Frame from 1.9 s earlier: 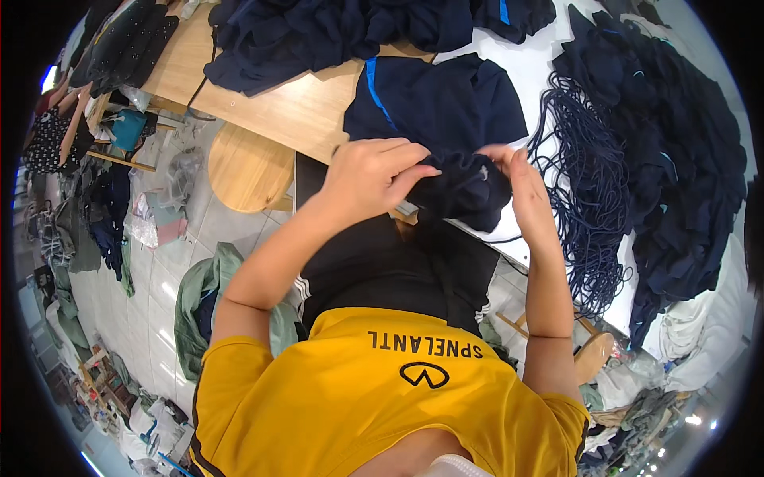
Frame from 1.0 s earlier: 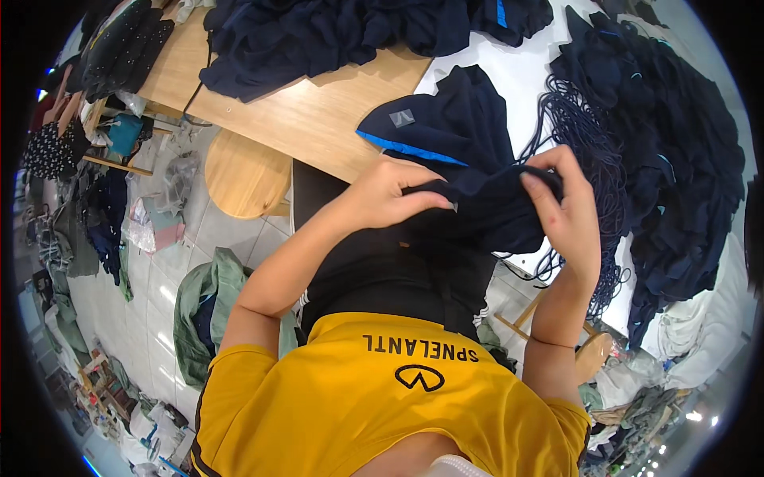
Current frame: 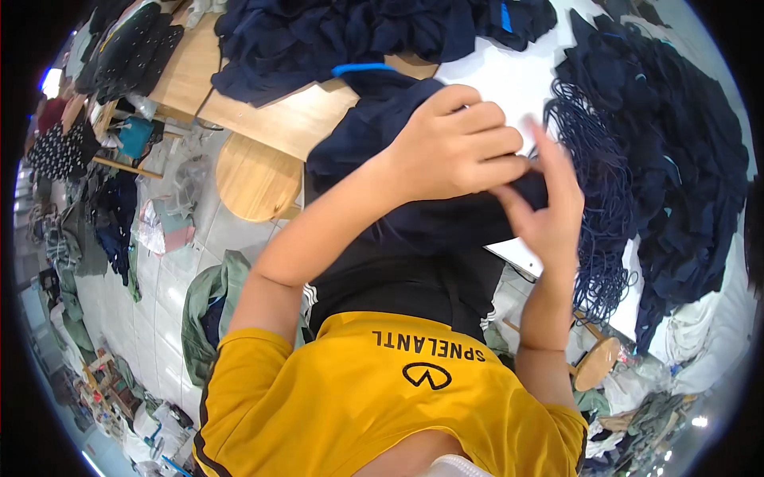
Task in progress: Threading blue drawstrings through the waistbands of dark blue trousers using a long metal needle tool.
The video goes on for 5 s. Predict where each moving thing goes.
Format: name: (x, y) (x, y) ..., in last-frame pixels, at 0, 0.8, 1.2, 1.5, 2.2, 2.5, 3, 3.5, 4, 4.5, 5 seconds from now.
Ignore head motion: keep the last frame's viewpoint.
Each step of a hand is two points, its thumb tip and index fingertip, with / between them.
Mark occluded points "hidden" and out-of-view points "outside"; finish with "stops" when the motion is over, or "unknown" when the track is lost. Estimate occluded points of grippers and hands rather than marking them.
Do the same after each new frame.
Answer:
navy trousers with bright blue trim: (400, 191) (442, 163) (420, 146) (415, 158) (439, 160) (447, 167) (432, 153) (406, 131) (436, 173) (417, 162) (354, 161)
navy drawstring: (495, 248) (467, 267) hidden hidden hidden hidden hidden hidden (520, 271) (482, 249) (409, 210)
left hand: (494, 162)/(508, 159) (446, 231)/(445, 216) (455, 213)/(455, 203) (351, 116)/(342, 108) (451, 237)/(422, 224) (459, 257)/(457, 236) (419, 187)/(416, 179) (476, 194)/(479, 176) (431, 246)/(429, 236) (438, 217)/(436, 209) (360, 110)/(349, 106)
right hand: (492, 182)/(542, 134) (539, 206)/(549, 210) (456, 230)/(483, 137) (481, 239)/(515, 179) (567, 210)/(581, 216) (562, 222)/(579, 233) (518, 211)/(540, 138) (512, 206)/(516, 182) (545, 200)/(563, 203) (462, 241)/(497, 165) (451, 229)/(537, 165)

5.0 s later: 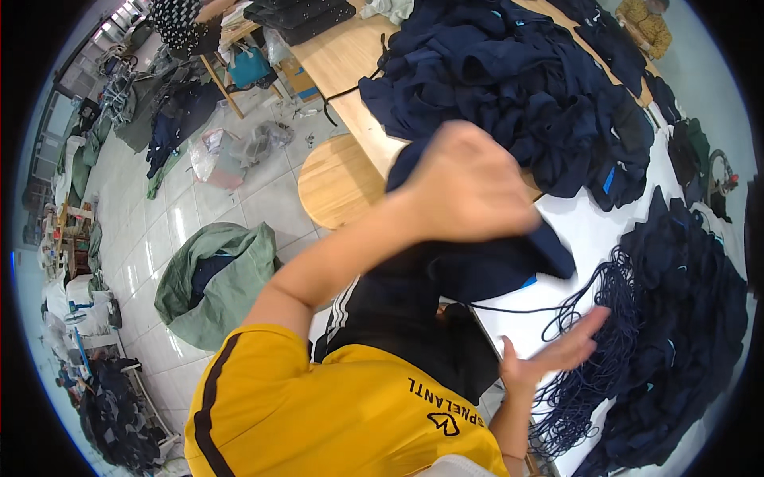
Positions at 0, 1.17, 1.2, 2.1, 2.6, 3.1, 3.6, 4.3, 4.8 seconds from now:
navy trousers with bright blue trim: (483, 250) (497, 290) (498, 292) (485, 272) (482, 282) (487, 274) (505, 276) (555, 279) (512, 269)
long metal threading needle: hidden hidden hidden hidden hidden (470, 305) (531, 239) (431, 119) (514, 193)
navy drawstring: (513, 310) hidden hidden hidden hidden hidden hidden (490, 243) (533, 211)
left hand: (507, 218)/(506, 212) (470, 323)/(467, 318) (470, 326)/(468, 321) (491, 349)/(484, 336) (470, 312)/(456, 313) (489, 304)/(478, 307) (512, 243)/(527, 257) (380, 74)/(388, 69) (485, 174)/(499, 162)
right hand: (499, 331)/(586, 316) (560, 358)/(557, 365) (557, 357)/(557, 364) (479, 361)/(514, 324) (506, 343)/(518, 357) (513, 335)/(521, 351) (493, 300)/(538, 279) (581, 259)/(598, 230) (520, 228)/(513, 218)

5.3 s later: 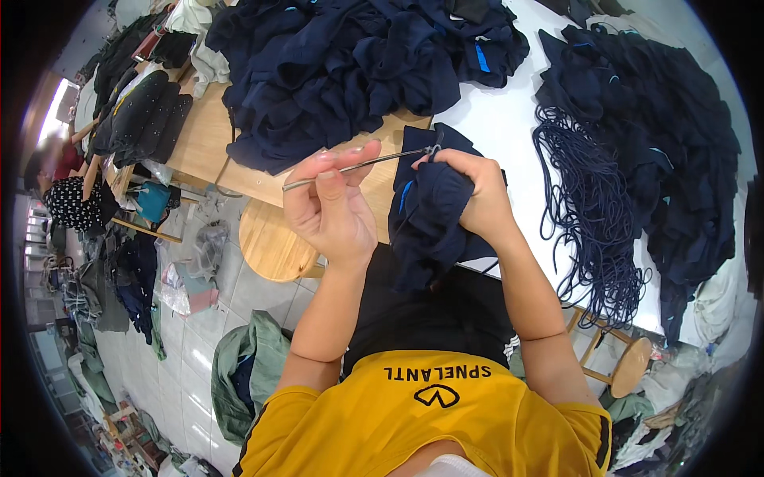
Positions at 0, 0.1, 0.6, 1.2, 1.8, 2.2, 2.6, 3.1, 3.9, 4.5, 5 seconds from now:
navy trousers with bright blue trim: (438, 209) (437, 210) (442, 212) (411, 166) (497, 100) hidden hidden hidden hidden hidden hidden
long metal threading needle: (358, 166) (360, 166) (342, 152) hidden hidden (329, 226) hidden hidden (402, 269) (364, 210) (365, 214)
navy drawstring: (430, 155) (431, 156) (489, 267) hidden hidden hidden hidden hidden hidden hidden hidden
navy drawstring: hidden hidden hidden hidden hidden hidden (499, 175) (456, 236) (472, 241) (438, 208) (439, 207)
left hand: (322, 173)/(323, 154) (324, 174)/(325, 154) (270, 163)/(279, 144) (260, 154)/(250, 145) (374, 229)/(351, 179) (355, 214)/(352, 190) (362, 233)/(367, 219) (400, 246)/(402, 234) (444, 272)/(441, 267) (298, 201)/(300, 175) (304, 206)/(305, 179)
right hand: (435, 180)/(429, 168) (436, 184)/(423, 168) (443, 183)/(423, 152) (521, 182)/(513, 127) (574, 74)/(570, 60) (649, 150)/(645, 146) (440, 203)/(445, 201) (487, 225)/(489, 220) (502, 190)/(496, 181) (446, 215)/(442, 210) (448, 211)/(444, 211)

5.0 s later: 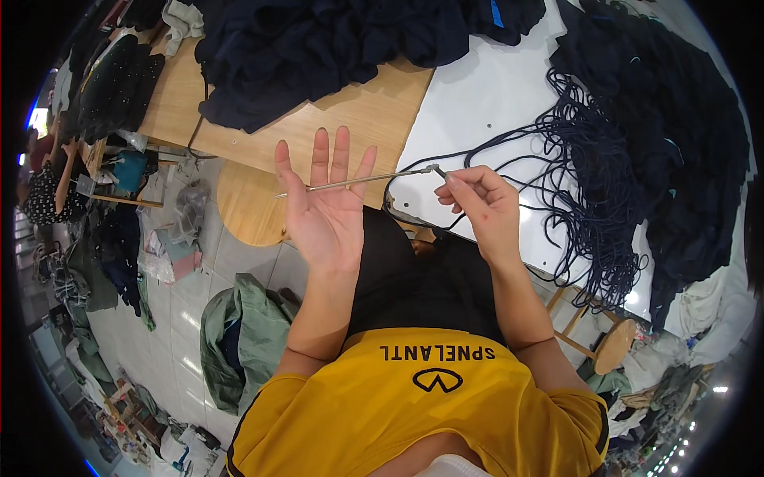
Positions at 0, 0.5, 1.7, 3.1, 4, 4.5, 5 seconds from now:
navy trousers with light blue stripes: hidden hidden (450, 133) (448, 138) (434, 140) (500, 101) (428, 177)
long metal threading needle: (356, 181) (367, 193) hidden (534, 151) (540, 120) (582, 184) (534, 141)
navy drawstring: (442, 174) (434, 206) hidden hidden hidden hidden (524, 211)
left hand: (282, 173)/(283, 141) (309, 168)/(319, 142) (429, 218)/(441, 199) (392, 134)/(398, 116) (442, 207)/(438, 190) (476, 122)/(531, 122) (404, 118)/(400, 137)
right hand: (453, 180)/(447, 179) (444, 170)/(426, 177) (623, 197)/(627, 192) (517, 179)/(528, 187) (510, 144)/(528, 153) (476, 172)/(530, 137) (521, 156)/(532, 166)

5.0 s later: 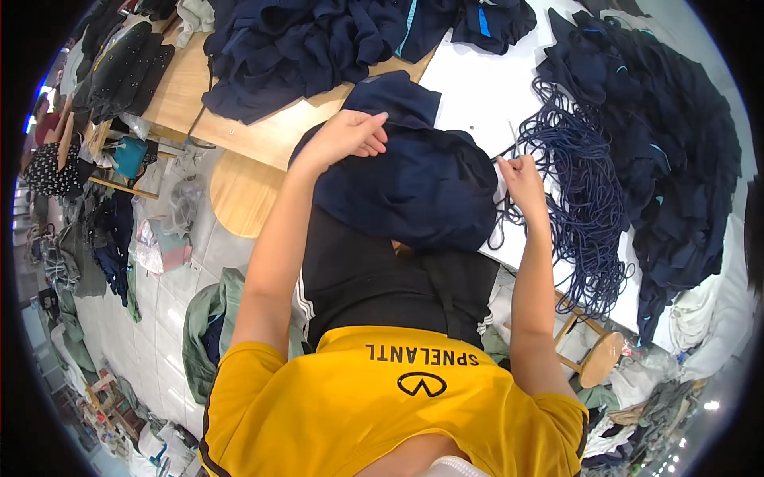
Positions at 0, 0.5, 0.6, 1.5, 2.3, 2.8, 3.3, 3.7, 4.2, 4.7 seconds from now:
navy trousers with light blue stripes: (406, 173) (405, 175) (402, 174) (395, 176) (394, 176) (379, 142) (402, 165) (392, 149) (395, 164) (380, 167)
long metal threading needle: (514, 143) (507, 144) (491, 150) (422, 171) (427, 169) hidden hidden hidden hidden hidden
navy drawstring: (501, 209) (500, 199) (496, 200) (488, 162) (493, 162) (503, 165) stops
left hand: (384, 115)/(381, 134) (412, 128)/(404, 131) (409, 124)/(401, 133) (411, 140)/(399, 144) (417, 133)/(408, 139) (446, 189)/(442, 191) (405, 186)/(404, 170) (426, 226)/(425, 218) (362, 170)/(365, 160) (317, 98)/(325, 91)
right hand: (501, 157)/(512, 168) (523, 184)/(520, 162) (511, 189)/(506, 166) (453, 188)/(443, 177) (448, 187)/(443, 180) (424, 194)/(445, 154) (471, 178)/(485, 181) (419, 192)/(427, 164) (438, 200)/(447, 192) (477, 207)/(481, 195)

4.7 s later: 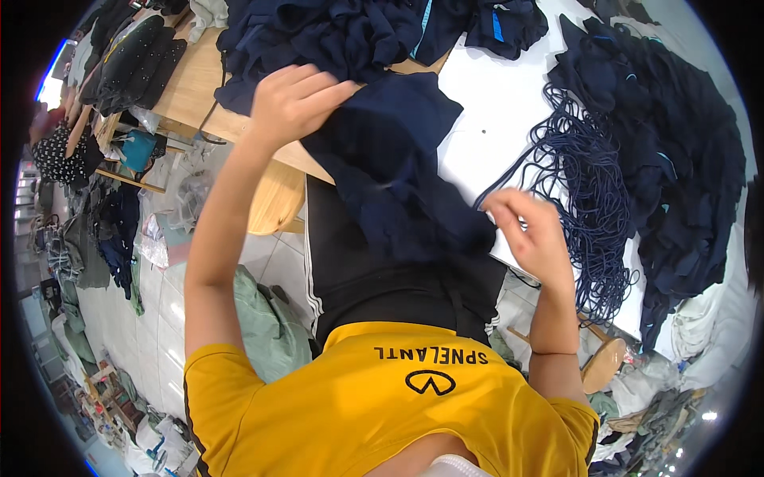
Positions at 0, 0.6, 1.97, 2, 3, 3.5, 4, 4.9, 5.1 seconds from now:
navy trousers with light blue stripes: (400, 167) (467, 179) (410, 184) (414, 188) (439, 173) (408, 179) (435, 183) (422, 172) (402, 170)
left hand: (340, 96)/(350, 89) (446, 182)/(444, 176) (485, 151)/(490, 146) (488, 151)/(489, 141) (405, 144)/(401, 131) (478, 174)/(475, 146) (414, 229)/(425, 217) (367, 160)/(368, 154) (345, 110)/(351, 97)
right hand: (493, 210)/(497, 198) (569, 153)/(575, 162) (477, 196)/(533, 132) (496, 189)/(534, 141) (489, 221)/(514, 148) (506, 189)/(513, 165) (543, 205)/(559, 212) (500, 227)/(517, 165) (473, 257)/(519, 186)

